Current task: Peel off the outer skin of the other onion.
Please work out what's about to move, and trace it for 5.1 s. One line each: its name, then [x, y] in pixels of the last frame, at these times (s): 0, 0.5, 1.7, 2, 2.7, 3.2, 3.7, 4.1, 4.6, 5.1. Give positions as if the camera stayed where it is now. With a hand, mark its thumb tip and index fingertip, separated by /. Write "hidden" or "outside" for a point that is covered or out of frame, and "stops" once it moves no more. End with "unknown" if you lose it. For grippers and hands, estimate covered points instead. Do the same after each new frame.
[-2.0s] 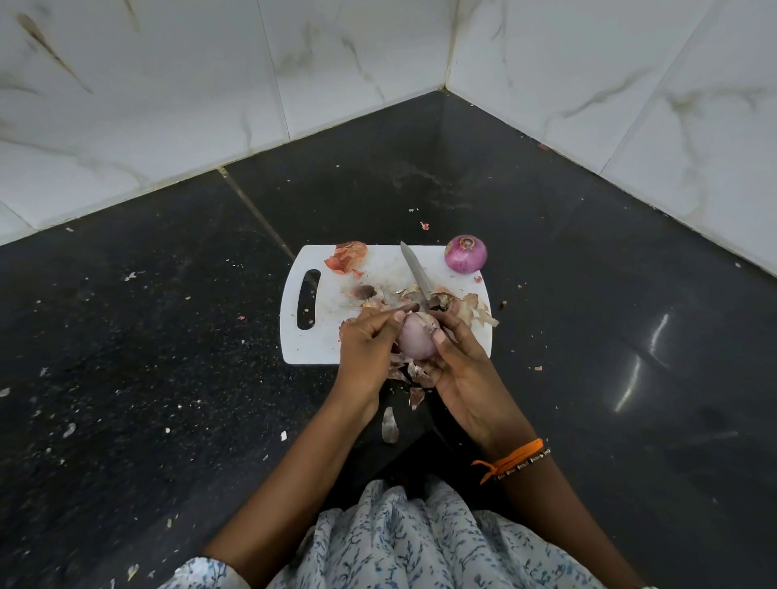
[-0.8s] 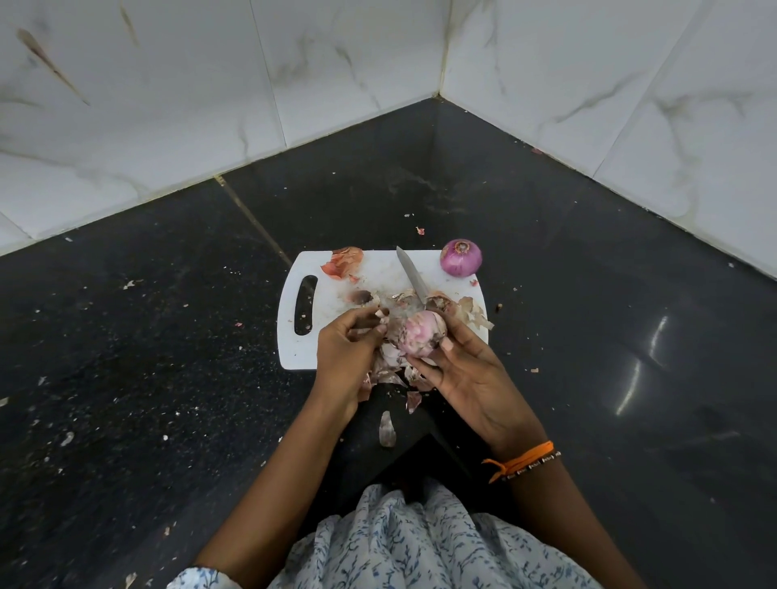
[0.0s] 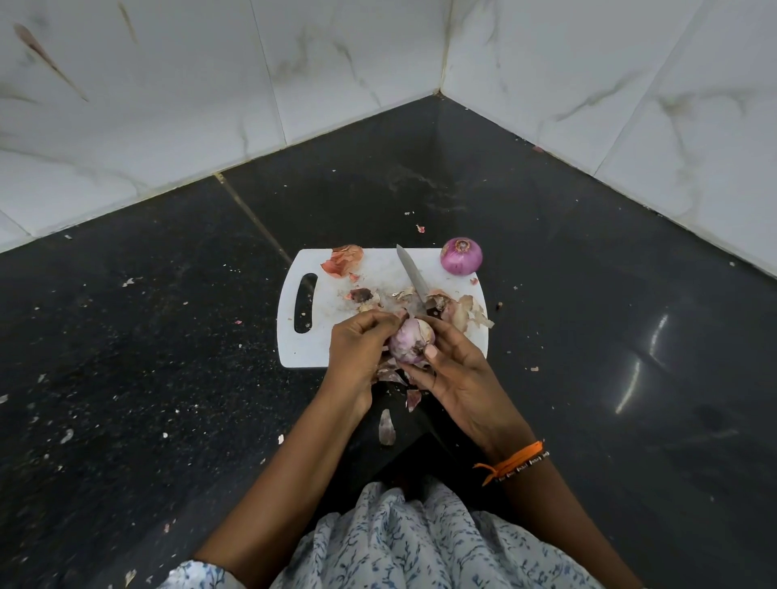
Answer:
partly peeled pale purple onion: [412, 341] [416, 335] [421, 327] [423, 327] [428, 329] [432, 315] [432, 324] [429, 334] [427, 323] [436, 336]
left hand: [401, 320]/[411, 322] [415, 319]/[419, 316] [407, 307]/[423, 303] [428, 308]/[424, 305] [408, 304]/[426, 302] [436, 319]/[423, 288] [430, 332]/[438, 296] [422, 338]/[430, 303] [422, 330]/[428, 295] [429, 340]/[437, 304]
right hand: [424, 345]/[414, 319] [427, 339]/[418, 312] [432, 330]/[423, 298] [433, 329]/[423, 298] [440, 332]/[432, 301] [445, 327]/[443, 299] [442, 311]/[439, 307] [437, 302]/[444, 324] [433, 318]/[426, 299] [451, 300]/[442, 322]

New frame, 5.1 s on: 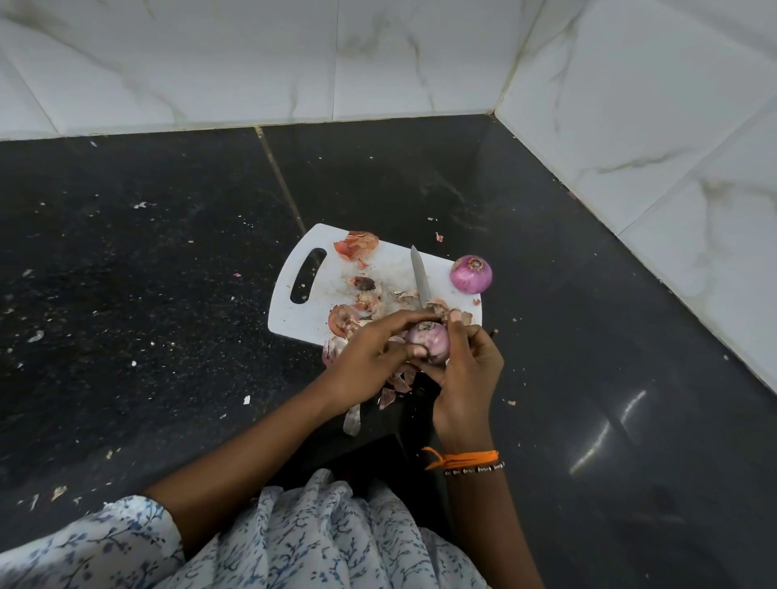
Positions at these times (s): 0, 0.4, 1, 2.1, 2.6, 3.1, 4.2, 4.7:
left hand: [420, 344]/[437, 312] [420, 338]/[434, 305] [424, 348]/[440, 314] [420, 345]/[434, 314] [416, 348]/[430, 320] [418, 350]/[429, 323] [429, 347]/[427, 320] [397, 309]/[404, 320]
right hand: [452, 312]/[437, 331] [431, 328]/[432, 308] [461, 323]/[436, 323] [438, 322]/[433, 316] [451, 321]/[430, 328] [442, 323]/[433, 332] [449, 328]/[435, 321] [430, 328]/[421, 323]

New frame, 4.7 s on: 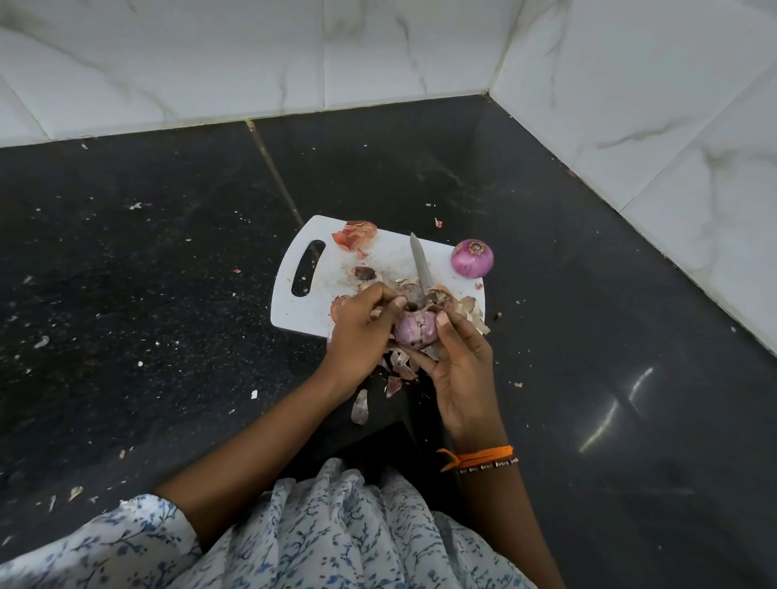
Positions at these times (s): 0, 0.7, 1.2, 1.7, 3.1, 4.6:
partly peeled pale purple onion: [416, 329] [418, 328] [419, 332] [417, 331] [417, 322] [401, 333]
left hand: [398, 296]/[406, 307] [414, 305]/[422, 312] [413, 321]/[421, 313] [419, 327]/[418, 319] [418, 336]/[428, 291] [405, 308]/[399, 316]
right hand: [432, 314]/[423, 310] [433, 316]/[425, 307] [438, 319]/[430, 312] [431, 318]/[424, 311] [437, 316]/[438, 310] [412, 332]/[409, 307]

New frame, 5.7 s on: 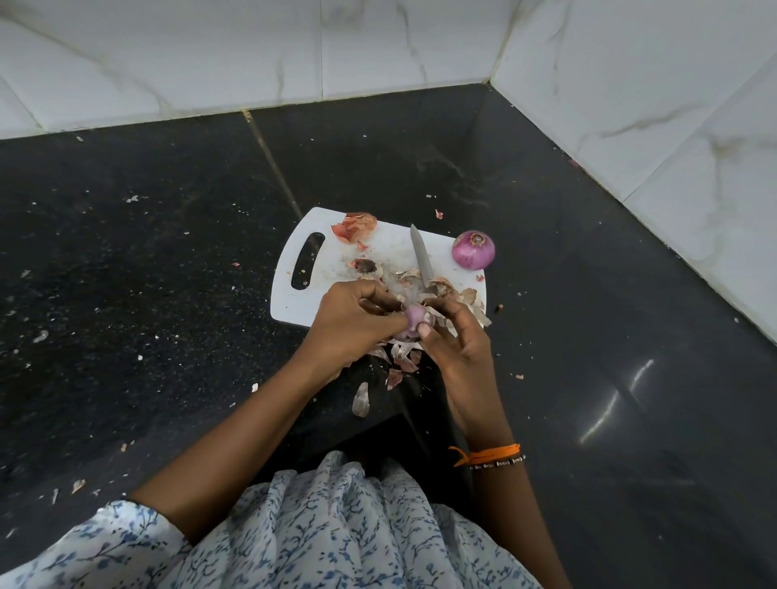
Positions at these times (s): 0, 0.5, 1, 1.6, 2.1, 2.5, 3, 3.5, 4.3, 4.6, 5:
left hand: [415, 319]/[407, 313] [417, 312]/[417, 301] [398, 304]/[402, 306] [430, 325]/[417, 311] [426, 320]/[417, 314] [414, 324]/[413, 316] [394, 314]/[409, 308] [404, 309]/[405, 307] [441, 345]/[428, 304] [429, 330]/[427, 307] [412, 306]/[425, 299]
right hand: [419, 323]/[421, 301] [420, 322]/[424, 299] [425, 329]/[422, 303] [416, 337]/[420, 307] [421, 333]/[423, 302] [418, 336]/[421, 307] [423, 332]/[428, 304] [426, 333]/[427, 308] [448, 314]/[425, 305] stops

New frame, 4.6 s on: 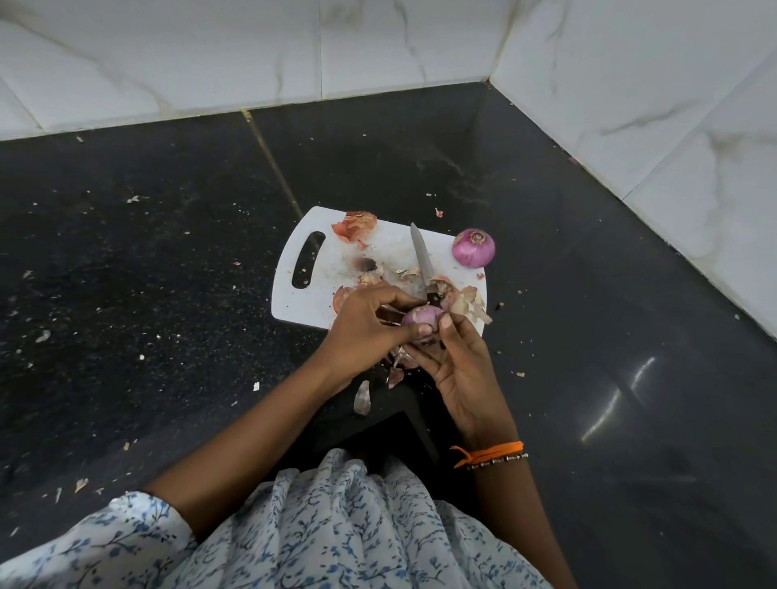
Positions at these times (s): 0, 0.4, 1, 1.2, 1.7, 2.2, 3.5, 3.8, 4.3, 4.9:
partly peeled pale purple onion: [424, 324] [424, 326] [416, 329] [418, 329] [415, 336] [413, 338] [419, 335] stops
left hand: [430, 328]/[427, 305] [412, 305]/[425, 297] [411, 302]/[417, 304] [432, 315]/[422, 309] [413, 314]/[417, 311] [425, 327]/[419, 320] [427, 311]/[428, 311] [425, 304]/[429, 307] [424, 305]/[429, 313] [428, 318]/[423, 318]
right hand: [441, 315]/[423, 305] [445, 315]/[424, 303] [435, 319]/[417, 312] [436, 320]/[420, 312] [434, 326]/[418, 319] [431, 333]/[417, 320] [439, 330]/[423, 314] [447, 324]/[426, 306] [441, 329]/[425, 310] [438, 329]/[426, 311]

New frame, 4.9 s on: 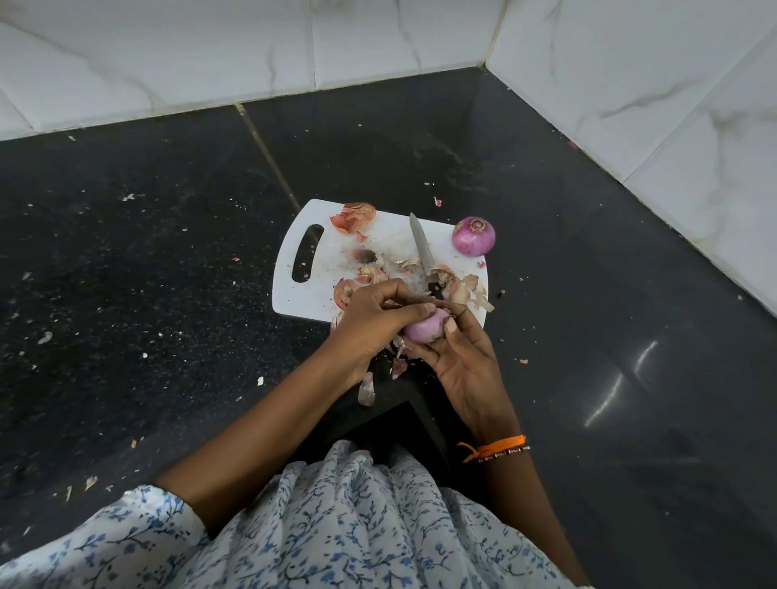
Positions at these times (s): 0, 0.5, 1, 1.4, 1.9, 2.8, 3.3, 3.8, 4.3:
left hand: [430, 308]/[425, 308] [384, 301]/[405, 306] [400, 284]/[415, 299] [428, 317]/[424, 305] [414, 302]/[422, 298] [420, 287]/[424, 298] [425, 301]/[420, 305] [429, 311]/[426, 306] [411, 312]/[419, 304]

